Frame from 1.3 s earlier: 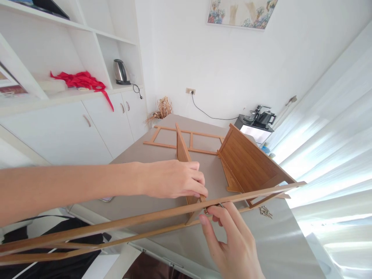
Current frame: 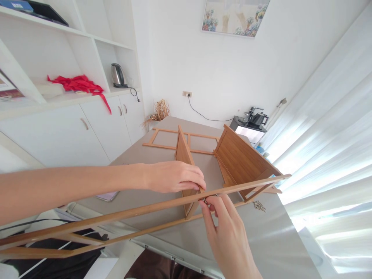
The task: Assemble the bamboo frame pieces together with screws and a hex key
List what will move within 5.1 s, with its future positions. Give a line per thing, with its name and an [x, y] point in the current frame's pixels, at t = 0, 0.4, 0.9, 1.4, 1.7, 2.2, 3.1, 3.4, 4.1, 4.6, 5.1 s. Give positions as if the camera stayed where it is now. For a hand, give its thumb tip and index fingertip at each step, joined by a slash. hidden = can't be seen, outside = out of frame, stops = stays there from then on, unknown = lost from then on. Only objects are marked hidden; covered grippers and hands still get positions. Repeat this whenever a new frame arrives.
L-shaped hex key: hidden hidden hidden hidden [228, 205] [221, 217] [208, 208] stops
left hand: [199, 189]/[205, 195] [197, 188]/[207, 193] [192, 181]/[211, 195] [198, 190]/[201, 191] [197, 190]/[201, 192] [194, 184]/[208, 194] [193, 183]/[211, 195] [193, 184]/[211, 196] [193, 184]/[211, 196] [192, 182]/[211, 196] [197, 191]/[206, 190]
right hand: [206, 204]/[204, 208] [206, 204]/[204, 208] [205, 203]/[205, 209] [203, 207]/[205, 209] [221, 216]/[212, 210] [220, 221]/[219, 219] [211, 216]/[210, 214] [212, 216]/[208, 212] [211, 217]/[206, 213] [215, 217]/[207, 215] [218, 217]/[211, 216]

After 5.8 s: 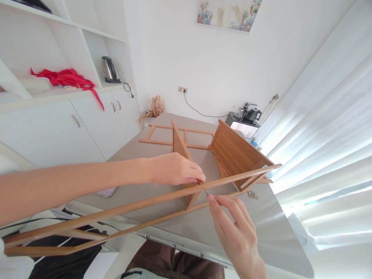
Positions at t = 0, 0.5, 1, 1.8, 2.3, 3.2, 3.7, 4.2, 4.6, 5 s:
long bamboo side frame: [174, 195] [174, 194] [174, 194] [175, 194] [175, 194] [175, 194] [174, 194] [176, 194] [175, 195] [173, 204]
bamboo shelf panel: [181, 150] [180, 149] [181, 149] [180, 149] [181, 149] [181, 149] [181, 149] [181, 149] [182, 148] [186, 156]
L-shaped hex key: [208, 195] [208, 195] [208, 200] [208, 194] [207, 194] [201, 203] [211, 201] [213, 199] hidden hidden
left hand: [197, 181]/[201, 184] [197, 181]/[202, 184] [197, 181]/[201, 183] [197, 181]/[201, 184] [197, 181]/[202, 184] [197, 181]/[201, 185] [197, 181]/[202, 185] [198, 182]/[203, 186] [203, 184]/[205, 185] [207, 187]/[206, 187]
right hand: [215, 207]/[207, 203] [207, 200]/[209, 202] [205, 205]/[209, 204] [214, 203]/[210, 198] [215, 203]/[208, 199] [210, 197]/[210, 206] [209, 208]/[217, 202] [220, 204]/[215, 201] [221, 202]/[215, 199] [218, 201]/[210, 194]

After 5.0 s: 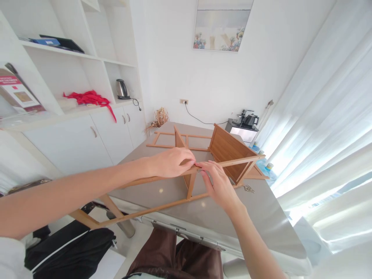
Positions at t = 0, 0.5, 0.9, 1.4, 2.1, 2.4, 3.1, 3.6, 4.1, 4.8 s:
long bamboo side frame: [171, 175] [147, 179] [147, 172] [149, 169] [151, 164] [191, 157] stops
bamboo shelf panel: [180, 143] [178, 152] [178, 146] [180, 142] [180, 141] [185, 140] [186, 140] [187, 140] [186, 137] [185, 136]
metal screw: [198, 170] [198, 170] [198, 170] [198, 170] [198, 170] [198, 170] [198, 170] [197, 159] stops
left hand: [194, 163]/[196, 166] [187, 174]/[193, 163] [186, 165]/[192, 157] [187, 164]/[194, 157] [187, 161]/[193, 152] [187, 159]/[193, 152] [189, 159]/[195, 152] [192, 159]/[196, 151] [191, 159]/[194, 155] [189, 162]/[193, 156]
right hand: [203, 173]/[197, 167] [201, 173]/[193, 167] [200, 166]/[192, 162] [200, 166]/[193, 163] [198, 160]/[191, 157] [201, 156]/[196, 160] [205, 160]/[203, 160] [204, 162]/[202, 163] [203, 162]/[200, 163] [203, 162]/[199, 162]

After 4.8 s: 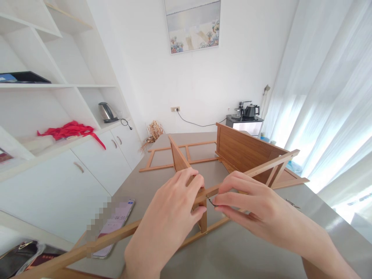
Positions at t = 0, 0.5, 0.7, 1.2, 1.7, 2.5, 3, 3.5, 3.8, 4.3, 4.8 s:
L-shaped hex key: [212, 203] [211, 202] [211, 202] [210, 201] [208, 199] [211, 203] [211, 204] [221, 195] [221, 196] [214, 203] [214, 201]
right hand: [223, 208]/[215, 210] [223, 207]/[217, 210] [223, 207]/[216, 210] [229, 206]/[222, 216] [226, 207]/[218, 214] [216, 212]/[230, 226] [215, 215]/[229, 228] [225, 208]/[238, 219] [231, 203]/[233, 212] [231, 208]/[233, 220] [229, 205]/[231, 218]

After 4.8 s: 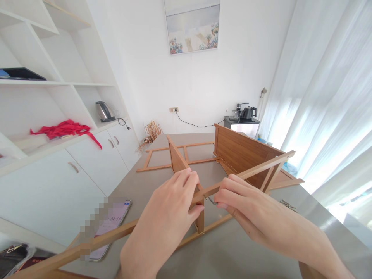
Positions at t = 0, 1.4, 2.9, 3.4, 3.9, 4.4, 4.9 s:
right hand: [227, 206]/[229, 219] [225, 205]/[219, 214] [226, 202]/[214, 210] [224, 205]/[212, 207] [224, 203]/[211, 206] [225, 209]/[216, 210] [226, 205]/[216, 210]

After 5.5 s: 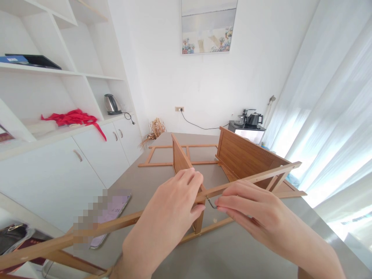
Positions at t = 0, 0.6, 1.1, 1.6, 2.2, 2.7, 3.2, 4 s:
right hand: [227, 211]/[219, 213] [227, 211]/[218, 211] [226, 211]/[214, 212] [219, 218]/[224, 230] [217, 215]/[226, 228] [225, 212]/[220, 218] [223, 211]/[221, 219] [215, 218]/[228, 233]

